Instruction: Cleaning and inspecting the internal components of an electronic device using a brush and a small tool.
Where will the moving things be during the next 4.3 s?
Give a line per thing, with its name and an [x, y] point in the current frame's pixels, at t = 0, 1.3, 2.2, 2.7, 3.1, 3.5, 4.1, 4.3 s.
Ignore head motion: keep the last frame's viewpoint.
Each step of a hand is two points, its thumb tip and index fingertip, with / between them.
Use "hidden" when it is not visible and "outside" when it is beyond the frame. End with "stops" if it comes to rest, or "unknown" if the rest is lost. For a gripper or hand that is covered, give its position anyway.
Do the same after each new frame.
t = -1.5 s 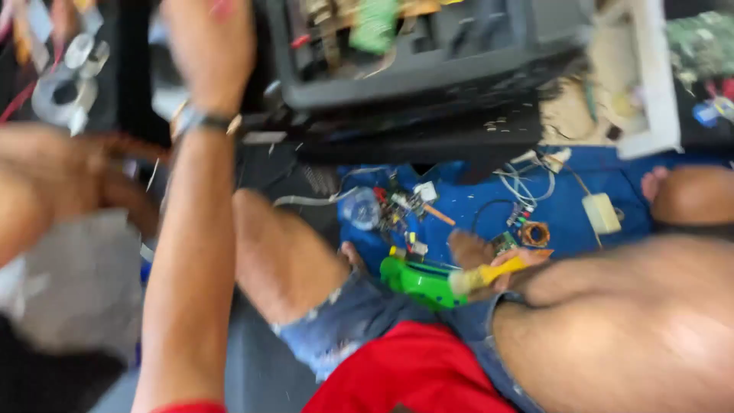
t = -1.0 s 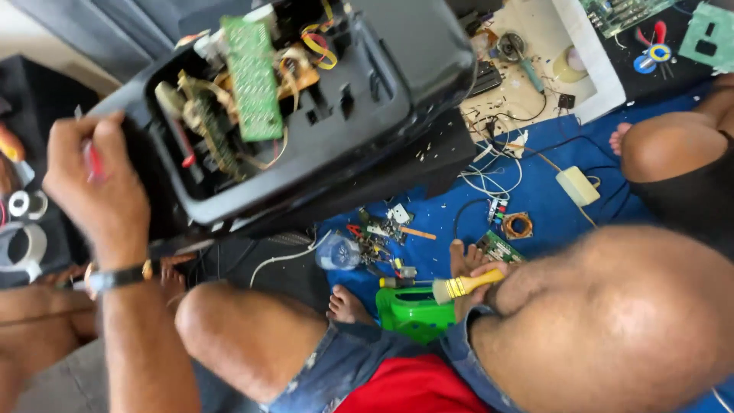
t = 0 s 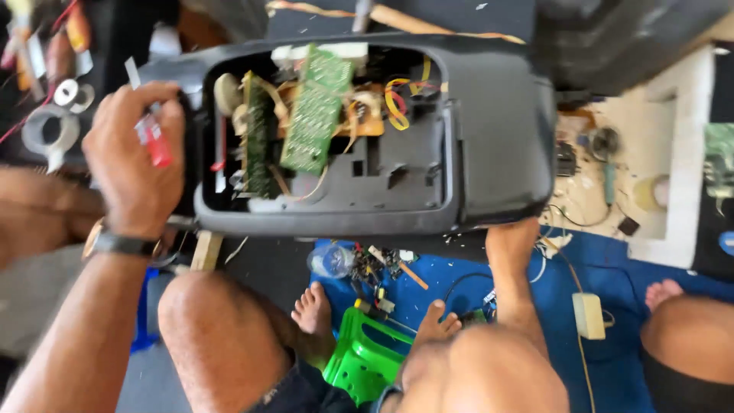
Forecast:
yellow-handled paintbrush: hidden hidden [458, 141] [370, 111] [392, 117] [391, 130] stops
small red screwdriver: [151, 133] [148, 119] [151, 126] [150, 118] [154, 119] [165, 120] [135, 99] [126, 113]
open black boombox with circuit boards: [350, 138] [346, 125] [287, 153] [273, 146] [280, 145] stops
left hand: [167, 113]/[172, 97] [167, 96]/[169, 88] [154, 98]/[150, 100] [148, 87]/[154, 98] [156, 88]/[158, 99] [166, 90]/[163, 96] [138, 66]/[159, 79] [140, 79]/[186, 90]
right hand: [498, 192]/[502, 169] [498, 218]/[506, 204] [504, 118]/[458, 79] [363, 111]/[351, 102] [388, 110]/[383, 102] [382, 119]/[385, 124] [387, 123]/[392, 124] [385, 124]/[394, 132]

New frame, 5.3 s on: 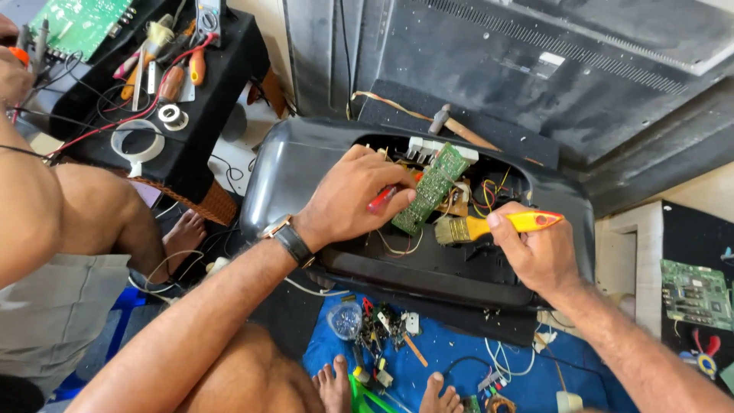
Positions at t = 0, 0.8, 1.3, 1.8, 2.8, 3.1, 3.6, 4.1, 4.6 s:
yellow-handled paintbrush: [498, 226] [502, 222] [509, 214] [496, 214] [506, 231] [494, 233] [501, 234] stops
small red screwdriver: [383, 197] [336, 160] [319, 156] [320, 150] [326, 144] [352, 135] [338, 129] [352, 139] [350, 138]
left hand: [410, 194]/[409, 190] [381, 149]/[390, 153] [340, 142]/[339, 138] [343, 141]/[342, 145] [355, 133]/[359, 142] [379, 129]/[389, 136] [371, 120]/[380, 130] [375, 127]/[382, 140] [376, 130]/[381, 141]
right hand: [494, 218]/[494, 234] [495, 217]/[496, 230] [496, 214]/[491, 209] [496, 213]/[492, 216] [501, 227]/[497, 231] [495, 229]/[492, 233] [494, 232]/[491, 241] [491, 230]/[490, 241] [497, 233]/[490, 242]

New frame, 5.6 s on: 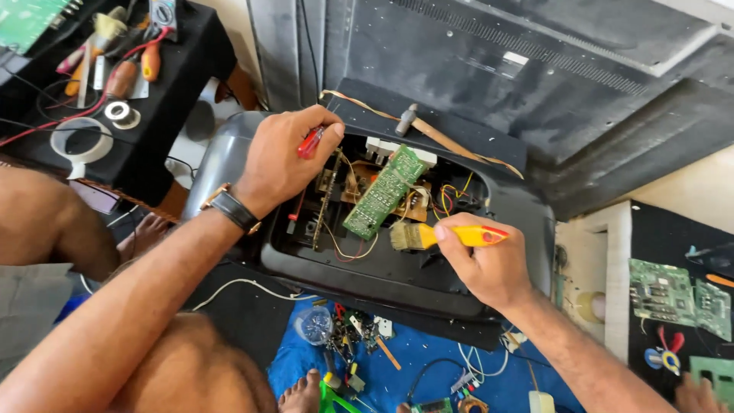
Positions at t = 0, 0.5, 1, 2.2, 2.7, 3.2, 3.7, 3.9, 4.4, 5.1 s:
yellow-handled paintbrush: [450, 235] [451, 240] [513, 242] [466, 273] [447, 263] [442, 272] [439, 312] [400, 367] [312, 351] [286, 336]
small red screwdriver: [311, 141] [314, 144] [317, 146] [318, 146] [317, 146] [319, 146] [318, 146] [318, 150] [321, 146] [325, 149]
open black boombox with circuit boards: [376, 216] [373, 218] [363, 217] [370, 217] [375, 224] [378, 223] [370, 229] stops
left hand: [336, 127]/[338, 128] [336, 130]/[336, 129] [339, 136]/[335, 138] [341, 135]/[336, 139] [338, 136]/[336, 138] [336, 135]/[336, 136] [334, 138]/[332, 139] stops
right hand: [442, 230]/[436, 237] [443, 234]/[434, 240] [501, 232]/[495, 226] [457, 265]/[457, 260] [441, 275]/[426, 254] [428, 279]/[414, 258] [436, 323]/[422, 273] [398, 373]/[380, 351] [318, 360]/[299, 337] [295, 350]/[269, 331]

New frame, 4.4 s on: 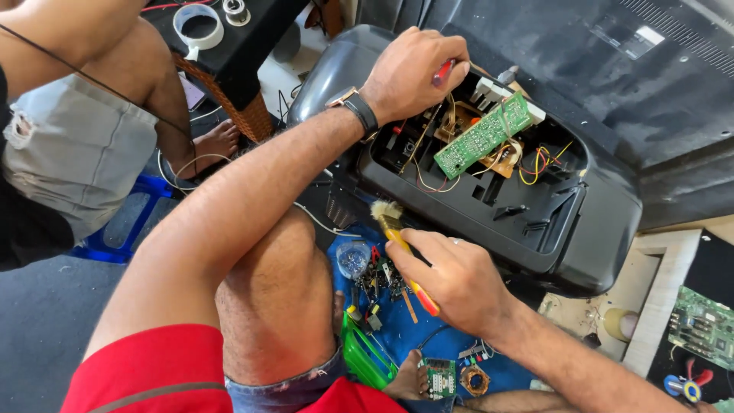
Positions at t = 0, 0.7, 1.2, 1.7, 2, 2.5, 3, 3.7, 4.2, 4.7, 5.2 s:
yellow-handled paintbrush: [404, 257] [386, 236] [416, 278] [490, 293] [551, 323] [559, 320] [532, 334] [483, 311] [469, 284] [455, 282] [434, 269]
right hand: [406, 267]/[395, 240] [389, 251]/[372, 226] [408, 292]/[401, 265] [481, 299]/[478, 272] [533, 327]/[525, 314] [544, 324]/[534, 299] [528, 333]/[514, 269] [478, 313]/[468, 249] [461, 282]/[455, 227] [455, 276]/[445, 214] [430, 267]/[424, 203]

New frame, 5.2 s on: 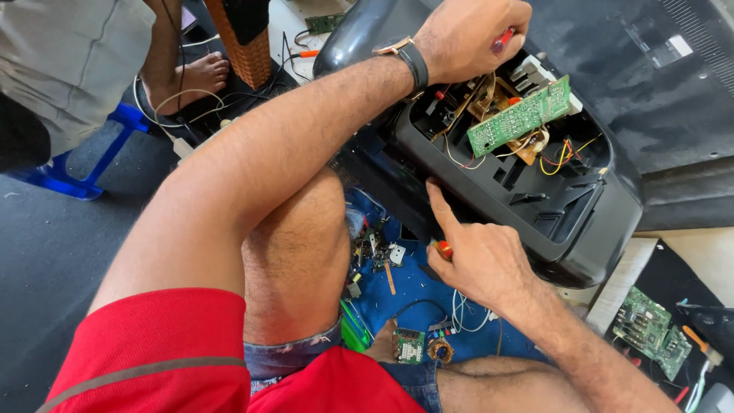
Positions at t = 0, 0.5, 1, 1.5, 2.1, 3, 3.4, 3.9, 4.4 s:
yellow-handled paintbrush: [443, 249] [422, 239] [414, 217] [475, 259] [524, 281] [681, 270] [679, 275] [655, 212] [586, 165]
small red screwdriver: [502, 40] [500, 44] [492, 50] [494, 46] [494, 45] [487, 43] [488, 42] [495, 49] [499, 45]
open black boombox with circuit boards: [484, 149] [490, 146] [493, 150] [497, 150] [497, 152] [485, 145] [493, 145] [497, 150] [508, 154]
left hand: [518, 34]/[505, 42] [513, 41]/[504, 45] [512, 46]/[505, 47] [518, 43]/[511, 47] [516, 43]/[511, 47] [513, 46]/[505, 49] [512, 45]/[506, 47] [521, 50]/[514, 53] [518, 44]/[514, 44]
right hand: [438, 246]/[443, 180] [420, 236]/[419, 169] [420, 230]/[409, 202] [470, 255]/[475, 227] [509, 285]/[507, 268] [655, 279]/[650, 256] [670, 266]/[642, 261] [632, 229]/[646, 197] [580, 174]/[588, 154]

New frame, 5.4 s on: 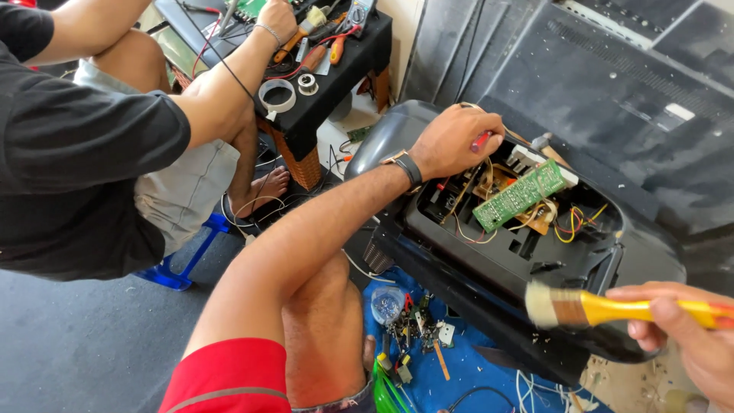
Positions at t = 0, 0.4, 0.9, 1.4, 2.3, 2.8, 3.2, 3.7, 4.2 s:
yellow-handled paintbrush: [631, 310] [613, 322] [608, 320] [611, 329] [598, 340] [602, 340] [607, 337] [603, 325] [604, 332]
left hand: [497, 139]/[492, 140] [499, 136]/[497, 136] [499, 131]/[495, 133] [499, 133]/[496, 134] [500, 138]/[496, 141] [501, 137]/[499, 140] [502, 137]/[501, 141] [500, 141]/[496, 147] [508, 148]/[508, 148]
right hand: [651, 305]/[617, 291] [629, 282]/[606, 316] [621, 288]/[597, 313] [622, 304]/[599, 322] [604, 318]/[588, 328] [609, 316]/[591, 324] [614, 316]/[597, 321] [612, 300]/[593, 311] [616, 304]/[596, 315]

